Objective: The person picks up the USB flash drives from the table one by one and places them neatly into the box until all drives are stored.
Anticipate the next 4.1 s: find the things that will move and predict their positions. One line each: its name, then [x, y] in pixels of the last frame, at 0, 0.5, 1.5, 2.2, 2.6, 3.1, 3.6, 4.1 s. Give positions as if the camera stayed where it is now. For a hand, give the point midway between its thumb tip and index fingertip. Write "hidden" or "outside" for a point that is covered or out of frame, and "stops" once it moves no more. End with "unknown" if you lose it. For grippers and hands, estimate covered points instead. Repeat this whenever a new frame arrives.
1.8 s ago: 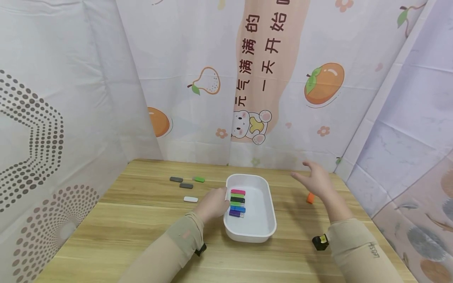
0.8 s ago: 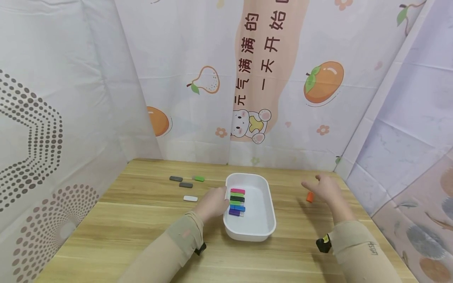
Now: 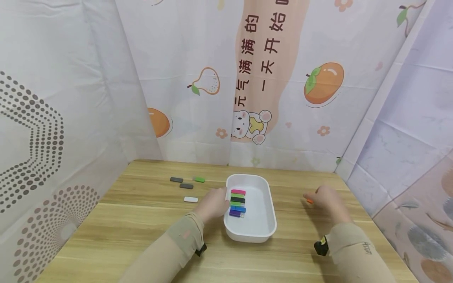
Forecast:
orange USB flash drive: [310, 200] [311, 196] [310, 196] [309, 197] [309, 196] [310, 191] [310, 186] [308, 178]

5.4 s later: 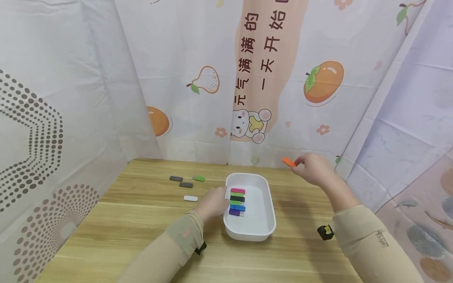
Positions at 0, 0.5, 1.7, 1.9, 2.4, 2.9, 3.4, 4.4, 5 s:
orange USB flash drive: [290, 163] [277, 165] [255, 184] [253, 188] [247, 201] [243, 208] [239, 215] [236, 217] [236, 217]
right hand: [293, 169] [281, 171] [259, 191] [257, 195] [251, 207] [247, 215] [244, 218] stops

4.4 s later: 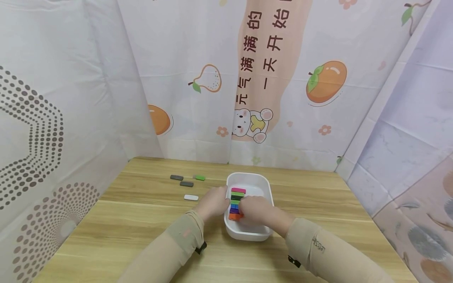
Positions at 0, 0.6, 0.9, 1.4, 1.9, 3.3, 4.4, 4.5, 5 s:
left hand: [227, 196] [227, 196] [227, 196] [229, 196] [230, 194] [225, 191] [207, 187] [205, 186] [195, 179]
right hand: [241, 221] [243, 219] [242, 219] [241, 217] [242, 205] [268, 190] [269, 196] stops

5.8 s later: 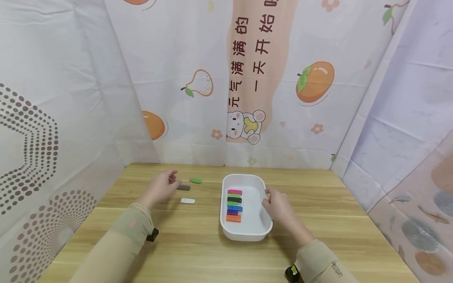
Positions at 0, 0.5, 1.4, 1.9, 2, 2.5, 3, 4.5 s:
left hand: [176, 178] [171, 180] [168, 186] [168, 189] [168, 189] [164, 190] stops

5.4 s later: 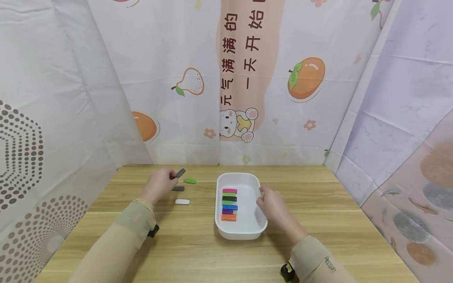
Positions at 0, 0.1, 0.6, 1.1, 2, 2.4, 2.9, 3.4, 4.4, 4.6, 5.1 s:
dark gray USB flash drive: [180, 174] [182, 172] [194, 171] [205, 171] [222, 172] [229, 174] [235, 175] [241, 178] [247, 182] [248, 184] [248, 187]
left hand: [173, 181] [175, 180] [187, 178] [199, 178] [216, 178] [222, 180] [228, 180] [234, 181] [241, 186] stops

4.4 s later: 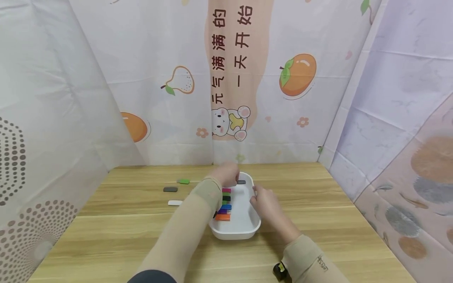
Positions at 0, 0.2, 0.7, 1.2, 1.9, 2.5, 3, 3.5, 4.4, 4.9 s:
dark gray USB flash drive: [240, 182] [241, 184] [241, 186] [241, 188] [241, 190] stops
left hand: [234, 185] [235, 187] [234, 189] [233, 190] [235, 188] [233, 188] [234, 188] [234, 187] [242, 173] [230, 169]

